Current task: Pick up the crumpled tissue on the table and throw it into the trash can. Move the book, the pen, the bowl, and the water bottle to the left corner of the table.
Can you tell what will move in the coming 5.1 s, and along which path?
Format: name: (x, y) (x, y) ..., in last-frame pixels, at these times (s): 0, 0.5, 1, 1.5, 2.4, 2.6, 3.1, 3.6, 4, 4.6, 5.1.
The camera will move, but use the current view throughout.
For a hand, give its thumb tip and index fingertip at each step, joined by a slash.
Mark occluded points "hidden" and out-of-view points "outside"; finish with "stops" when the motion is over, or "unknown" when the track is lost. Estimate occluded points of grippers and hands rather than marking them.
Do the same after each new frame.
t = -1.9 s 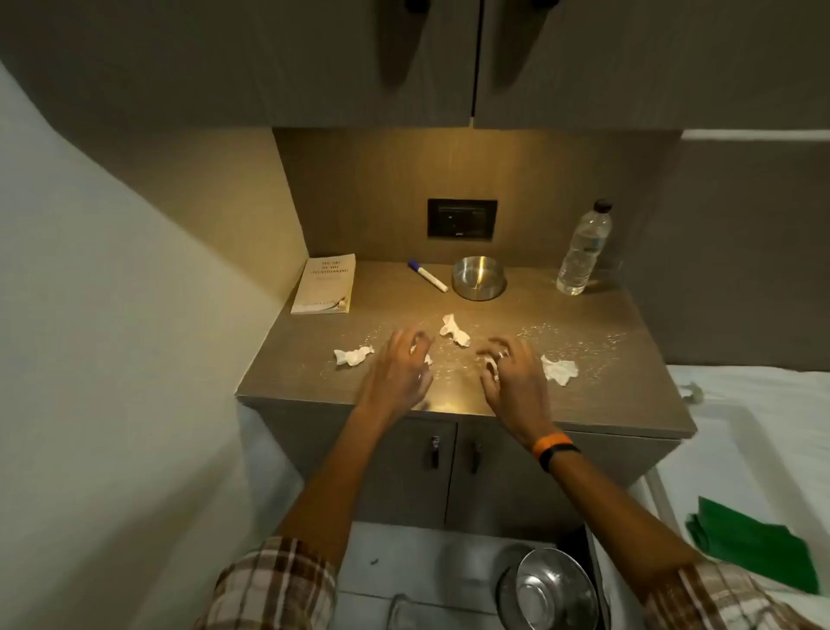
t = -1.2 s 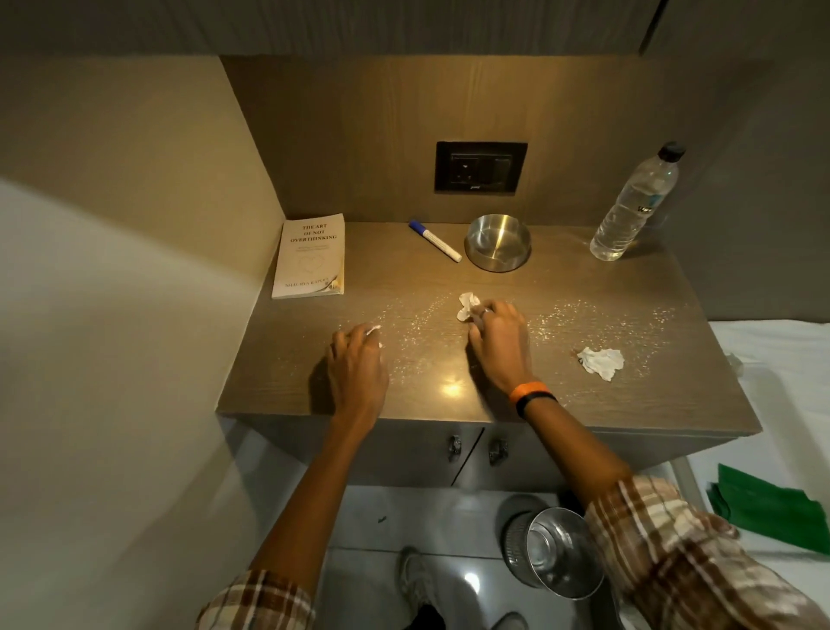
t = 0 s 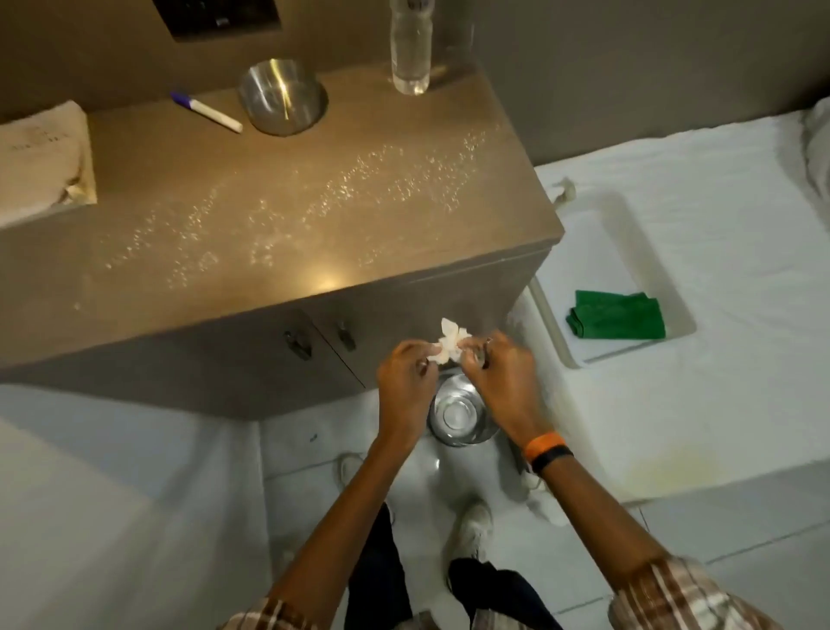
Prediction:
crumpled white tissue: (449, 343) (466, 408) (479, 393) hidden hidden hidden hidden hidden hidden hidden hidden
paperback book: (41, 164) (41, 164) (41, 164) (41, 164) (41, 164) (33, 160) (18, 174) stops
white marker pen with blue cap: (207, 112) (207, 112) (207, 112) (207, 112) (207, 112) (207, 112) (207, 112) (187, 104) (115, 107) outside outside
small steel bowl: (281, 96) (281, 96) (281, 96) (281, 96) (281, 96) (281, 96) (281, 96) (279, 94) (188, 115) (36, 129) (23, 128)
left hand: (432, 371)/(438, 358) (462, 417)/(462, 404) (472, 395)/(464, 366) (343, 213)/(272, 138) (83, 206)/(51, 170) (48, 217)/(37, 183) (91, 196)/(82, 155) (220, 117)/(209, 114) (111, 143)/(114, 137) outside (50, 166)/(7, 134)
right hand: (470, 361)/(467, 355) (478, 416)/(474, 410) (475, 397)/(483, 368) (352, 212)/(385, 125) (116, 192)/(123, 161) (71, 200)/(73, 177) (112, 165)/(122, 124) (271, 125)/(295, 130) (174, 148)/(202, 154) (35, 152)/(59, 157) (74, 159)/(99, 110)

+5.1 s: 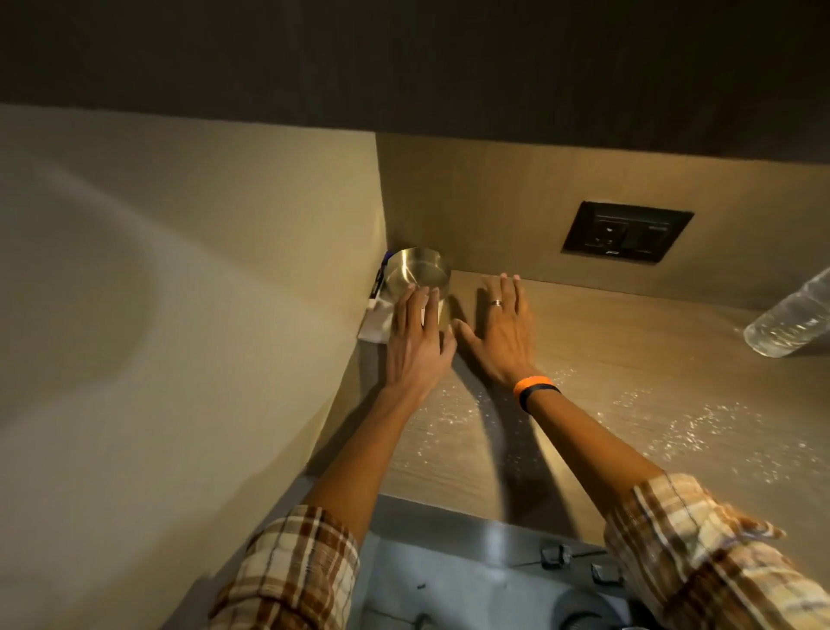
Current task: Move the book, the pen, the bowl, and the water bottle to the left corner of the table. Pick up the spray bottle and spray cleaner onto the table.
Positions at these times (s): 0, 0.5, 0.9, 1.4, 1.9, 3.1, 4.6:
clear water bottle with black cap: (795, 316) (795, 316) (829, 294) (640, 285) (500, 252) (490, 253) (490, 253)
left hand: (450, 328)/(430, 294) (677, 384)/(642, 327) (692, 382)/(652, 329) (540, 374)/(508, 325) (499, 365)/(466, 323) outside (679, 434)/(627, 373)
right hand: (457, 321)/(486, 288) (707, 369)/(775, 358) (773, 331)/(787, 333) (598, 321)/(624, 318) (468, 289)/(500, 275) outside outside

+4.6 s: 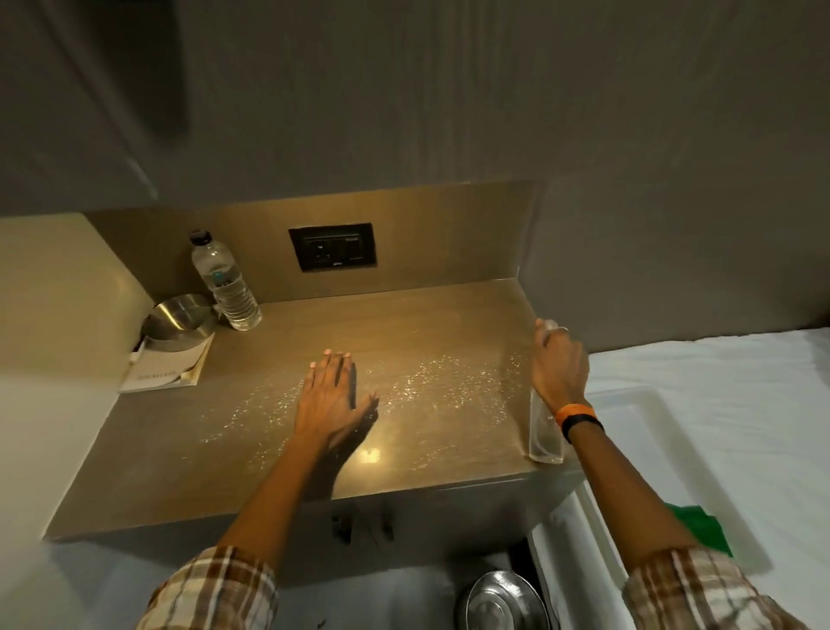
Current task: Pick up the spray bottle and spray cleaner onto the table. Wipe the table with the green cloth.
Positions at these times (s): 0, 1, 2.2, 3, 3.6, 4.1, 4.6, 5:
small clear spray bottle: (547, 409) (374, 472) (369, 498) (624, 425) (597, 404) stops
green cloth: (695, 529) (695, 529) (695, 529) (695, 529) (695, 529) (670, 526) (663, 533) (674, 450)
left hand: (375, 389)/(346, 354) (268, 403)/(251, 366) (290, 412)/(277, 378) (556, 373)/(526, 336) (583, 380)/(548, 340) (668, 507)/(657, 480) (652, 522)/(641, 517) (653, 421)/(652, 429)
right hand: (546, 323)/(538, 356) (357, 374)/(354, 416) (351, 399)/(355, 434) (630, 392)/(625, 408) (607, 399)/(618, 395) (707, 527)/(717, 514) (708, 522)/(704, 521) (740, 422)/(716, 418)

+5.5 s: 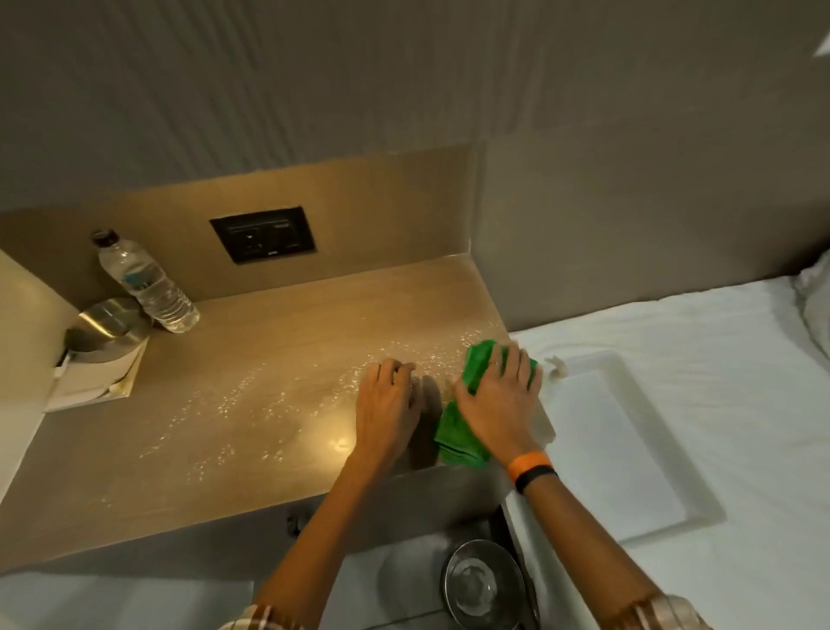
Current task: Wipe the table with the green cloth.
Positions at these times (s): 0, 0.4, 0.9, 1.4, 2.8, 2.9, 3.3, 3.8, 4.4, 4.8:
green cloth: (477, 404) (479, 362) (446, 310) (396, 385) (310, 437) (301, 430) (305, 417) (257, 334) (201, 428) (201, 457)
left hand: (415, 385)/(407, 367) (355, 333)/(341, 308) (356, 332)/(342, 303) (348, 324)/(341, 304) (323, 433)/(309, 389) (313, 427)/(298, 385) (151, 442)/(140, 404) (76, 445)/(70, 412) (80, 440)/(64, 412) (174, 448)/(177, 408)
right hand: (454, 380)/(498, 351) (436, 337)/(478, 317) (412, 310)/(423, 277) (351, 370)/(386, 331) (418, 372)/(450, 348) (403, 377)/(432, 354) (260, 434)/(280, 398) (227, 350)/(226, 322) (141, 455)/(157, 412) (189, 468)/(184, 438)

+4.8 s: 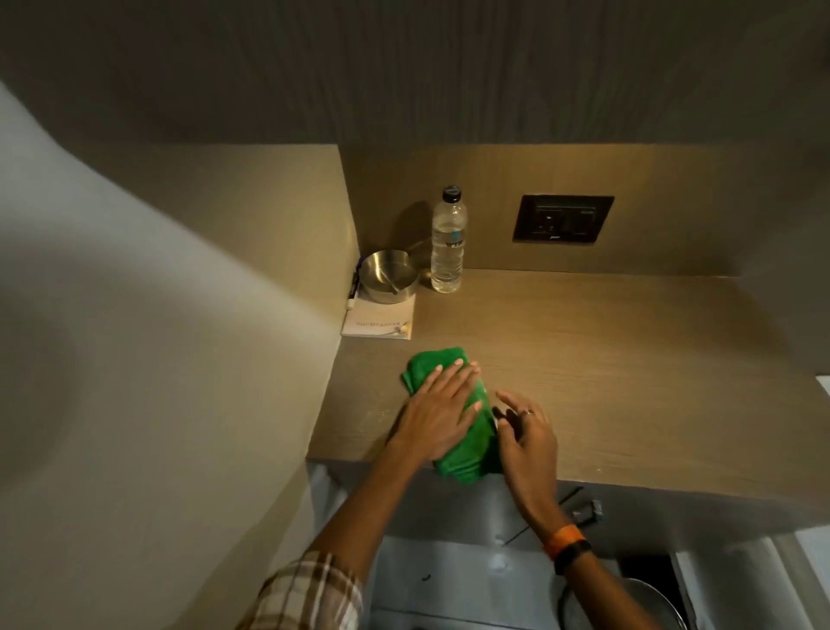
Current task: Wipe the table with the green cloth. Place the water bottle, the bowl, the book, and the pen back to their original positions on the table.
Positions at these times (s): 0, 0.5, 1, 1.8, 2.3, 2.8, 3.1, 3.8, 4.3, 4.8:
green cloth: (453, 413) (369, 419) (530, 451) (731, 466) outside outside outside outside outside outside
left hand: (473, 399)/(469, 363) (385, 405)/(356, 383) (491, 428)/(487, 455) (581, 440)/(572, 419) (790, 514)/(749, 480) outside outside outside outside (625, 396)/(576, 345)
right hand: (499, 422)/(494, 393) (403, 422)/(413, 402) (552, 404)/(543, 386) (689, 437)/(715, 402) (825, 473)/outside outside outside outside outside (624, 399)/(648, 346)

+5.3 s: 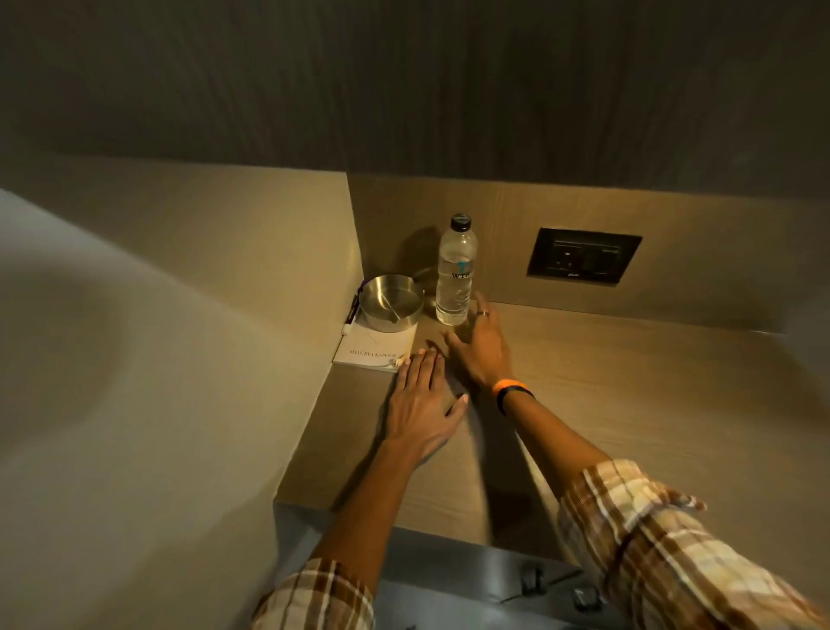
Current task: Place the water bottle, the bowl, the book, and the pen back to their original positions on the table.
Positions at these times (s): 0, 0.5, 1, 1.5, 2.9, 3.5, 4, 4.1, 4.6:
small steel bowl: (390, 301) (390, 301) (390, 301) (390, 301) (511, 329) (600, 340) stops
clear water bottle with black cap: (455, 271) (485, 280) (754, 317) (783, 308) (782, 314) (782, 314) (782, 314) (782, 314) hidden
left hand: (465, 393)/(436, 352) (498, 391)/(466, 348) (674, 441)/(624, 386) (692, 446)/(637, 388) (502, 410)/(475, 361) (558, 407)/(524, 361) (486, 403)/(456, 353) (446, 400)/(413, 352) (385, 398)/(353, 359)
right hand: (441, 332)/(471, 298) (474, 313)/(500, 298) (713, 343)/(741, 348) (739, 341)/(757, 342) (504, 356)/(523, 367) (587, 367)/(604, 376) (509, 356)/(518, 340) (456, 348)/(460, 340) (347, 325)/(350, 320)

